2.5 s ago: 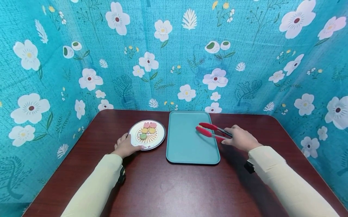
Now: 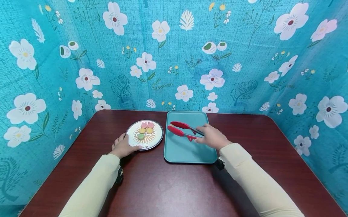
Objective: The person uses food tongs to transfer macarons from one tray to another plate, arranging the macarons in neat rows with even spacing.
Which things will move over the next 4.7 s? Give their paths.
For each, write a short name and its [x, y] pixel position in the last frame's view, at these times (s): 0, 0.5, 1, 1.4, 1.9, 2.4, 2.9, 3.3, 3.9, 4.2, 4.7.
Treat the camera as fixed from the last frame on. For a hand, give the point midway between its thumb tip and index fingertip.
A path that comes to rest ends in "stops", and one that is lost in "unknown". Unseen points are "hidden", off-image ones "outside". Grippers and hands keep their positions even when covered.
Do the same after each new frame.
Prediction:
red-tipped metal food tongs: [185, 131] [179, 131] [175, 132] [171, 133] [166, 135] [164, 137] stops
green macaron: [171, 125] [166, 126] [161, 128] [157, 129] [153, 132] [151, 134] [149, 136] [148, 135] [147, 135] [147, 135] hidden
right hand: [198, 136] [193, 136] [188, 137] [184, 138] [179, 139] [176, 140] [173, 141] [172, 140] [171, 140] [172, 140] [175, 140]

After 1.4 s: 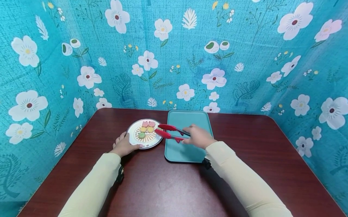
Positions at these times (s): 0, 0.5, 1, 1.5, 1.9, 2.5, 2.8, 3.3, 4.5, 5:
red-tipped metal food tongs: [172, 133] [167, 135] [165, 136] [163, 137] [162, 136] [161, 136] [161, 136] [164, 135] [193, 128] [202, 127]
green macaron: [158, 128] [154, 131] [152, 133] [150, 135] [149, 134] [148, 134] [148, 134] hidden [149, 135] [149, 135]
right hand: [185, 137] [180, 139] [177, 140] [174, 140] [173, 140] [172, 139] [173, 139] [176, 139] [205, 136] [216, 135]

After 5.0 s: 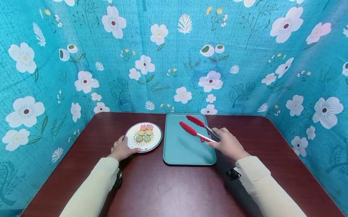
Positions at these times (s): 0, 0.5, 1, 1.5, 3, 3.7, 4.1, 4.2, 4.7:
red-tipped metal food tongs: [200, 129] [211, 130] [217, 131] [221, 133] [232, 133] [235, 133] [236, 133] [236, 133] hidden
right hand: [214, 136] [224, 139] [230, 141] [233, 142] [241, 142] [243, 142] stops

